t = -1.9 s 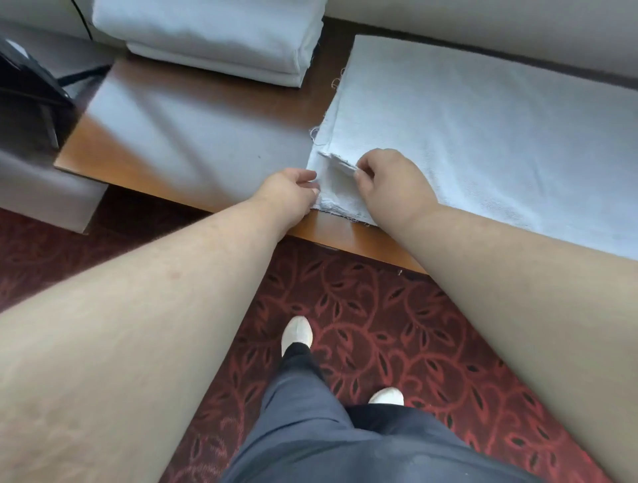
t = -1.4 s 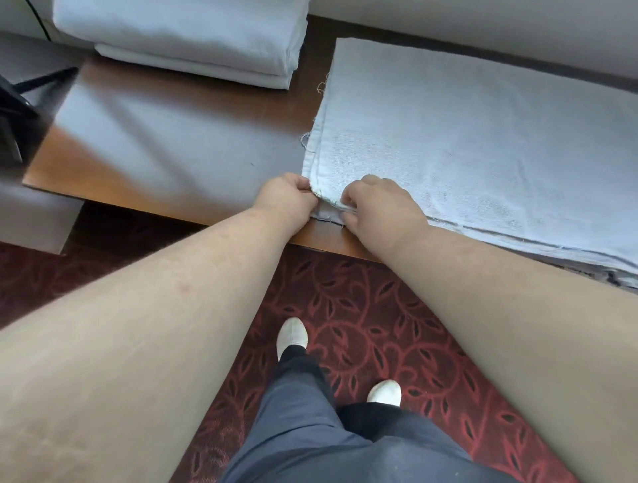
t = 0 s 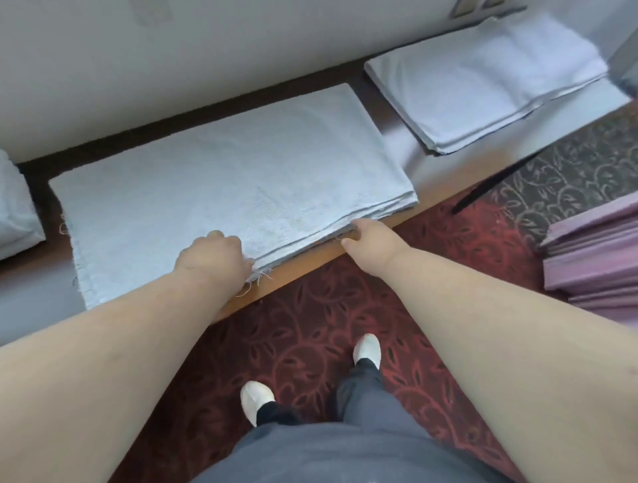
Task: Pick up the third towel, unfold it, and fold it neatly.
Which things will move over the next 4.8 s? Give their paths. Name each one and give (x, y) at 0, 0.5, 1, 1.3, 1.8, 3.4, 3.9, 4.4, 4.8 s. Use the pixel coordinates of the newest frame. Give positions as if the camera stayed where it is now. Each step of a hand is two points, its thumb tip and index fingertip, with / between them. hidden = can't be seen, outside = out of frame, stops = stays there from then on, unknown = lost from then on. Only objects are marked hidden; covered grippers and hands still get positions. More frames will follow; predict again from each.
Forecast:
white towel with frayed edge: (234, 189) (266, 177) (282, 178) (273, 181) (296, 161) (329, 159) (271, 159) (191, 196) (195, 214)
left hand: (249, 253)/(232, 252) (354, 210)/(347, 203) (351, 213)/(355, 212) (362, 228)/(360, 217) (398, 208)/(382, 206) (328, 61)/(322, 59) (210, 75)/(212, 60) (61, 152)/(77, 114) (82, 207)/(85, 180)
right hand: (344, 237)/(352, 222) (406, 188)/(407, 193) (417, 186)/(417, 190) (410, 190)/(417, 189) (420, 186)/(419, 185) (374, 157)/(384, 157) (315, 220)/(322, 218) (159, 298)/(141, 299) (145, 320)/(122, 329)

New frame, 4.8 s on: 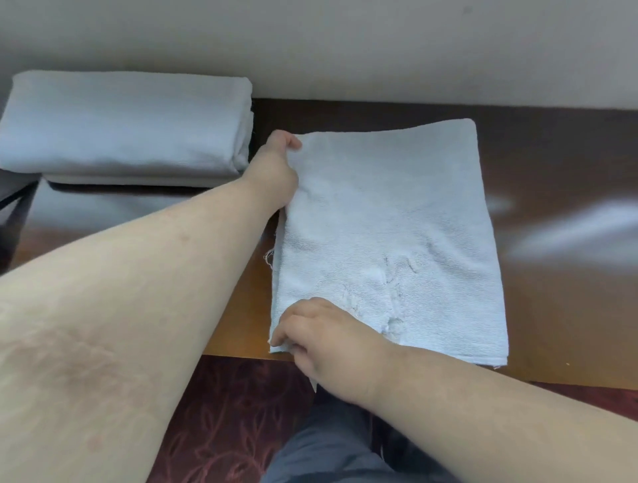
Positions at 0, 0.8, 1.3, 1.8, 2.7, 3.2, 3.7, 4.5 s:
white towel with frayed edge: (387, 239) (413, 226) (427, 224) (428, 220) (428, 220) (428, 220) (428, 220) (438, 234)
left hand: (281, 173)/(297, 147) (374, 228)/(386, 187) (448, 257)/(436, 216) (440, 207)/(431, 167) (442, 296)/(431, 248) (388, 204)/(376, 167) (401, 283)/(393, 244) (336, 292)/(314, 271)
right hand: (295, 340)/(272, 337) (437, 228)/(448, 195) (469, 261)/(476, 220) (498, 154)/(514, 139) (457, 258)/(470, 218) (482, 204)/(503, 172) (505, 293)/(512, 244) (567, 295)/(554, 300)

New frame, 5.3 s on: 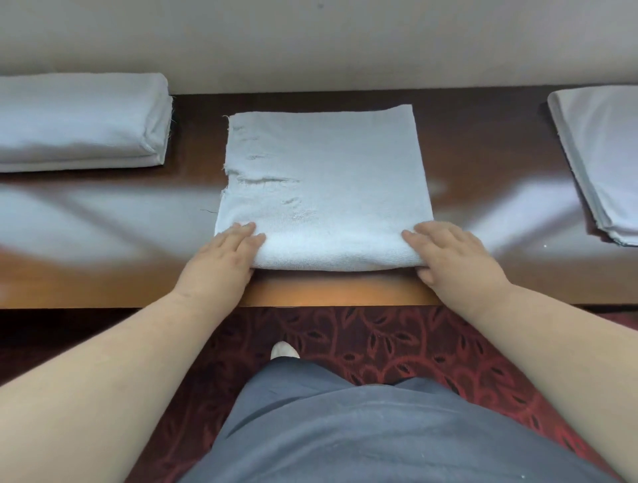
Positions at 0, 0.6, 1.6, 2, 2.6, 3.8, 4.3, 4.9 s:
white towel with frayed edge: (324, 189) (347, 186) (336, 150) (335, 144) (337, 159) (344, 172) (252, 152) (117, 99)
left hand: (245, 268)/(258, 232) (231, 220)/(230, 211) (251, 92)/(231, 75) (342, 152)/(342, 130) (280, 133)/(260, 103) (259, 137)/(262, 164) (75, 101)/(93, 127) outside
right hand: (423, 277)/(409, 234) (479, 210)/(473, 189) (422, 104)/(424, 116) (354, 142)/(350, 123) (408, 123)/(427, 118) (427, 101)/(413, 124) (300, 40)/(291, 71) outside/(107, 24)

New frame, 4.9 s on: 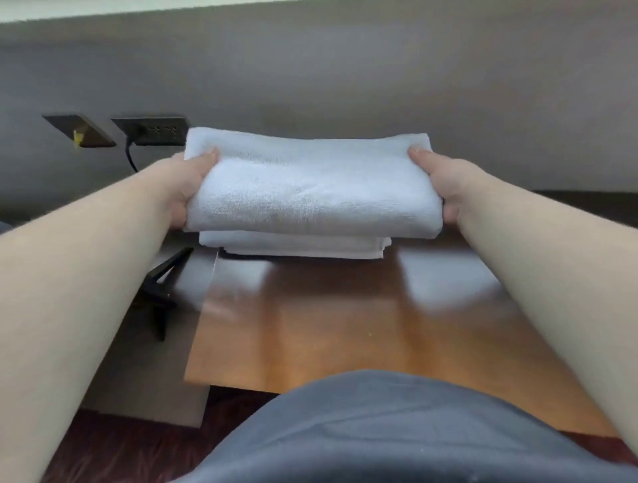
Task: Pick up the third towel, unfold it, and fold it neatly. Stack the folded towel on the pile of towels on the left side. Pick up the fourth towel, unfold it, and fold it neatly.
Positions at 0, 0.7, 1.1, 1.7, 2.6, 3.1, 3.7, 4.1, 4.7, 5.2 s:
white towel with frayed edge: (312, 184) (306, 215) (303, 213) (306, 222) (322, 219) stops
left hand: (218, 144)/(211, 156) (223, 173)/(216, 184) (210, 161)/(207, 171) (265, 182)/(264, 168) (263, 189)/(256, 165) (580, 152)/(583, 105) unknown
right hand: (409, 149)/(401, 162) (371, 184)/(367, 186) (374, 175)/(373, 179) (375, 167)/(373, 177) (330, 191)/(357, 168) outside unknown

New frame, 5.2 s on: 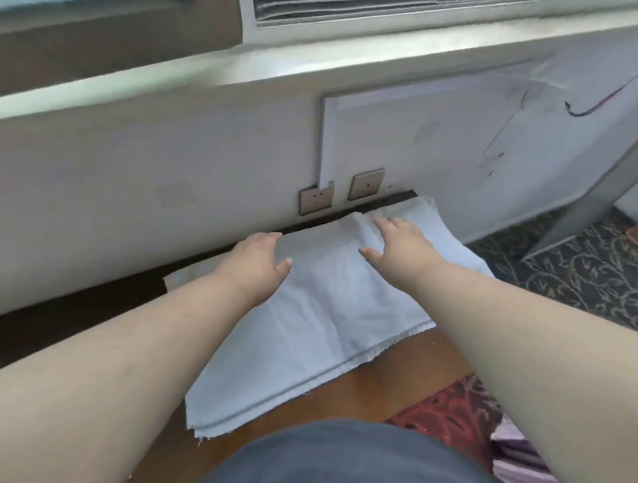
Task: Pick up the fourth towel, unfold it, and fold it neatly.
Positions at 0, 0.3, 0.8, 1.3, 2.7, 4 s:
white towel: (329, 304) (329, 304) (336, 295) (334, 294) outside outside
left hand: (289, 254)/(276, 229) (299, 247)/(282, 231) (283, 250)/(268, 233) (264, 255)/(236, 259) outside outside
right hand: (362, 244)/(379, 214) (367, 220)/(371, 200) (370, 222)/(372, 206) (365, 224)/(376, 219) (78, 403)/(107, 403) outside

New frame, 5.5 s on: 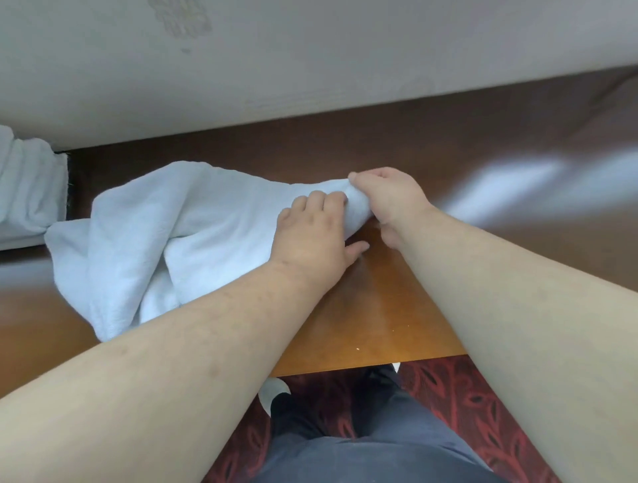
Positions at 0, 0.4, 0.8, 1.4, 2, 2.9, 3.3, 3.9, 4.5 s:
white towel: (204, 244) (218, 221) (248, 192) (287, 243) (301, 239) (237, 235) (223, 243) (219, 239) (213, 258)
left hand: (363, 238)/(338, 202) (359, 176)/(348, 176) (362, 151)/(361, 143) (394, 267)/(407, 239) (229, 290)/(218, 261) (106, 246)/(104, 238) (107, 231)/(109, 224) (89, 223)/(89, 223) (64, 276)/(71, 282)
right hand: (349, 174)/(353, 181) (369, 163)/(330, 184) (356, 244)/(353, 247) (462, 238)/(504, 201) (245, 253)/(230, 231) (117, 253)/(120, 230) (98, 278)/(111, 212) (103, 268)/(109, 236) (121, 342)/(113, 274)

